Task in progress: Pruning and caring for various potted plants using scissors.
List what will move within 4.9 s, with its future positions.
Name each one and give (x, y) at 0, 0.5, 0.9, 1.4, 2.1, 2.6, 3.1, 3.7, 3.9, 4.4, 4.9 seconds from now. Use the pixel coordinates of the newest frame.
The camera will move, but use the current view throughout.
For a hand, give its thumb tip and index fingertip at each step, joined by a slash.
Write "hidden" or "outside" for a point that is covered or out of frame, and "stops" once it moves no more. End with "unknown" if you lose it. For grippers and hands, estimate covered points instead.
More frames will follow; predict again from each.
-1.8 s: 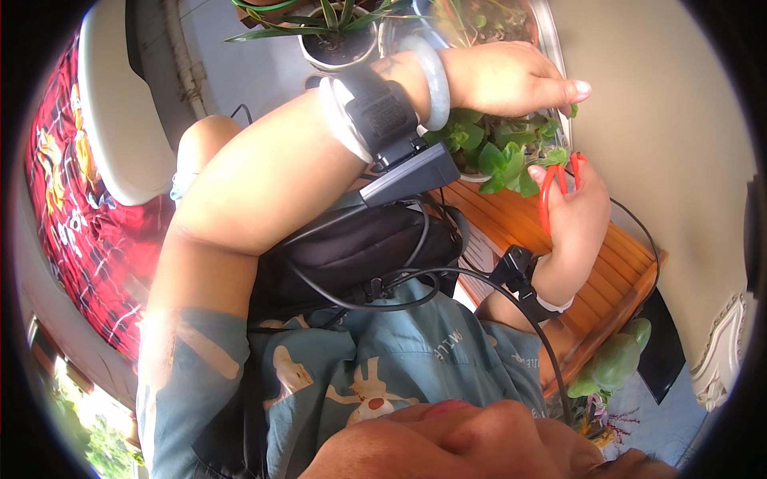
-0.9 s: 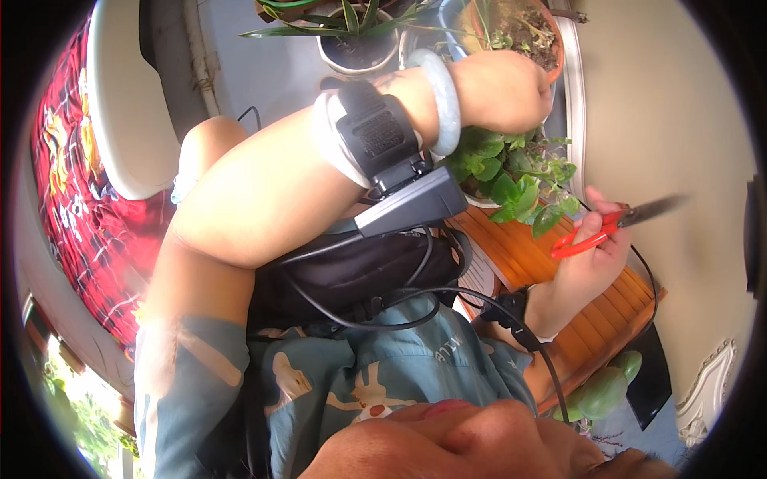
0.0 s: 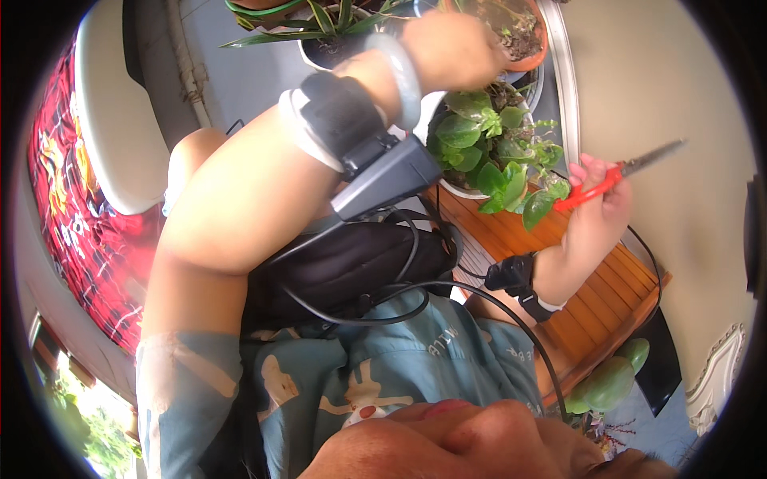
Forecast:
red-handled scissors: (614, 175) (586, 98) (550, 101) (565, 101) (559, 100) (582, 98) (547, 100) (544, 88) (550, 94) (608, 119) (623, 171)
left hand: (502, 60)/(486, 53) (512, 90)/(486, 80) (538, 112)/(525, 112) (528, 56)/(493, 62) (568, 88)/(547, 101) (508, 30)/(465, 50) (526, 78)/(493, 78) (539, 53)/(526, 64) (543, 36)/(526, 68) (493, 37)/(463, 42) (508, 58)/(518, 53)
right hand: (599, 160)/(597, 163) (590, 94)/(565, 101) (554, 91)/(528, 91) (563, 92)/(541, 93) (561, 95)/(536, 95) (583, 89)/(562, 98) (547, 95)/(528, 93) (537, 79)/(516, 79) (544, 88)/(525, 97) (619, 110)/(587, 108) (619, 157)/(606, 153)

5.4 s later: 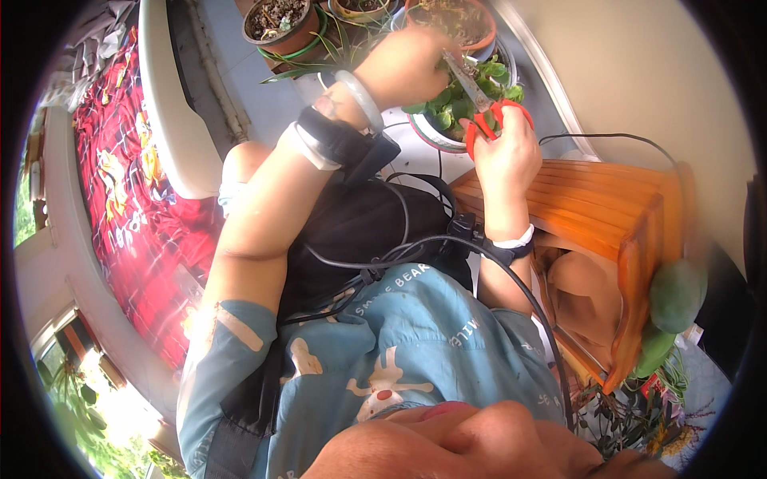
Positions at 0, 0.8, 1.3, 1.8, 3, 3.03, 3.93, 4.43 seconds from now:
red-handled scissors: (484, 108) (535, 144) (570, 139) (551, 128) (535, 152) (525, 151) (462, 126) (471, 136)
left hand: (436, 67)/(452, 59) (427, 75)/(458, 71) (436, 44)/(436, 22) (438, 47)/(436, 34) (411, 63)/(416, 46) (416, 64)/(420, 45) (445, 63)/(452, 56) (447, 61)/(451, 51)
right hand: (472, 126)/(498, 114) (524, 124)/(530, 122) (547, 126)/(557, 133) (516, 113)/(540, 117) (521, 163)/(511, 155) (516, 165)/(506, 158) (498, 113)/(456, 150) (511, 125)/(468, 167)

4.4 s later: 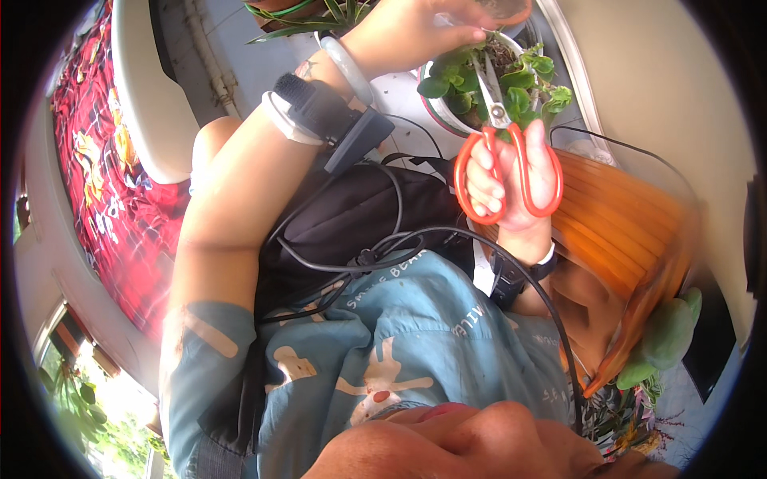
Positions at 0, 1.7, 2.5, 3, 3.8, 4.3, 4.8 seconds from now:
red-handled scissors: (500, 127) (540, 185) (541, 154) (534, 145) (545, 119) (575, 140) (569, 157)
left hand: (485, 37)/(491, 26) (510, 74)/(525, 59) (504, 71)/(519, 43) (494, 64)/(509, 37) (505, 73)/(519, 46) (489, 70)/(504, 53) (519, 75)/(531, 51)
right hand: (545, 121)/(494, 164) (496, 202)/(534, 206) (513, 166)/(552, 196) (508, 152)/(542, 185) (518, 125)/(552, 156) (543, 143)/(569, 154) (540, 178)/(583, 163)

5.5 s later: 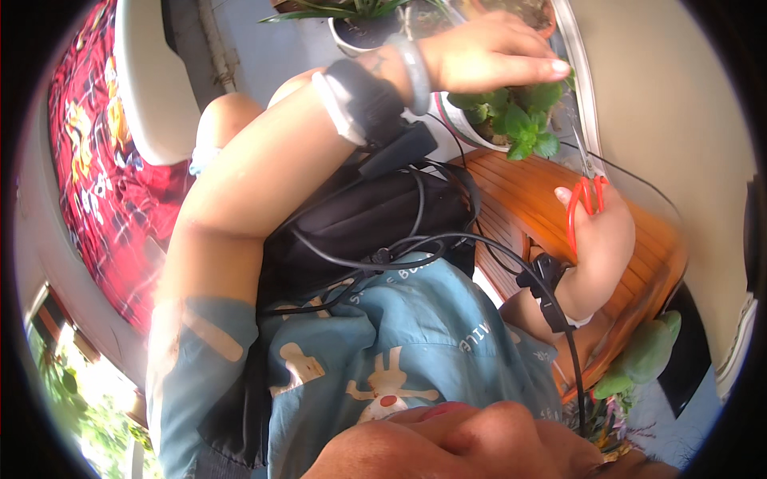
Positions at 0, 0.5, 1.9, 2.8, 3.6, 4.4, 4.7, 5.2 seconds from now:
red-handled scissors: (587, 182) (587, 156) (571, 82) (605, 94) (583, 104) (551, 74) (587, 82) (552, 80)
left hand: (547, 74)/(547, 67) (573, 80)/(556, 74) (554, 58)/(524, 69) (513, 72)/(508, 61) (516, 27)/(505, 47) (539, 32)/(524, 64) (532, 20)/(518, 46) (519, 28)/(497, 33)
right hand: (559, 189)/(586, 183) (560, 172)/(595, 150) (541, 91)/(553, 75) (577, 90)/(589, 88) (567, 100)/(574, 92) (550, 75)/(525, 65) (586, 80)/(562, 69) (551, 74)/(529, 71)

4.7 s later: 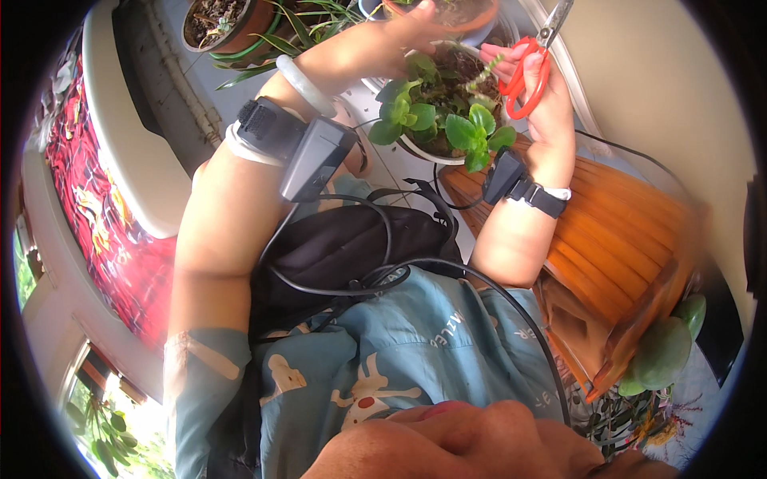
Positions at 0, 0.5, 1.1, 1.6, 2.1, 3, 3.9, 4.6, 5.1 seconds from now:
red-handled scissors: (536, 53) (499, 63) (547, 61) (521, 92) (554, 59) (552, 109) (534, 103) (527, 91) (525, 93)
left hand: (438, 11)/(448, 40) (436, 23)/(428, 31) (467, 27)/(454, 46) (486, 24)/(473, 56) outside/(428, 4) (418, 29)/(427, 23) (425, 122)/(431, 108) (414, 149)/(415, 131) (439, 86)/(455, 53)
right hand: (531, 51)/(507, 46) (492, 58)/(475, 60) (534, 50)/(520, 58) (507, 78)/(498, 88) (541, 53)/(526, 53) (527, 105)/(537, 107) (532, 94)/(516, 98) (521, 86)/(509, 94) (518, 87)/(508, 89)

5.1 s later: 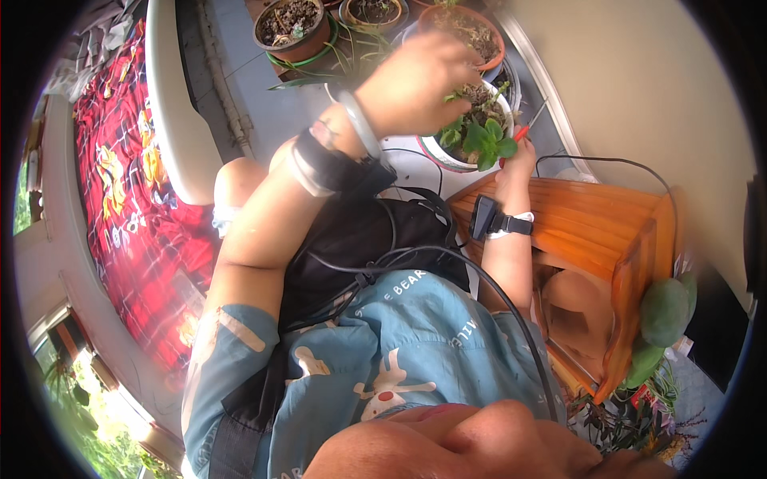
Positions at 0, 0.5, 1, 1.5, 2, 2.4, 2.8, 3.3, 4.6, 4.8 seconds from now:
red-handled scissors: (524, 131) (523, 129) (527, 130) (528, 130) (528, 131) (537, 129) (525, 40) (505, 30) (523, 35) (514, 41)
left hand: (462, 107)/(475, 84) (446, 181)/(458, 149) (457, 170)/(455, 160) (460, 178)/(460, 165) (469, 75)/(458, 63) (446, 64)/(441, 60) (437, 40)/(435, 60) (417, 26)/(441, 35) (425, 28)/(443, 33) (417, 30)/(434, 35)
right hand: (518, 125)/(509, 128) (516, 124)/(507, 129) (521, 126)/(512, 128) (521, 129)/(514, 130) (522, 131)/(513, 132) (527, 125)/(526, 131) (516, 60)/(536, 45) (511, 49)/(521, 25) (530, 53)/(542, 31) (520, 65)/(535, 41)

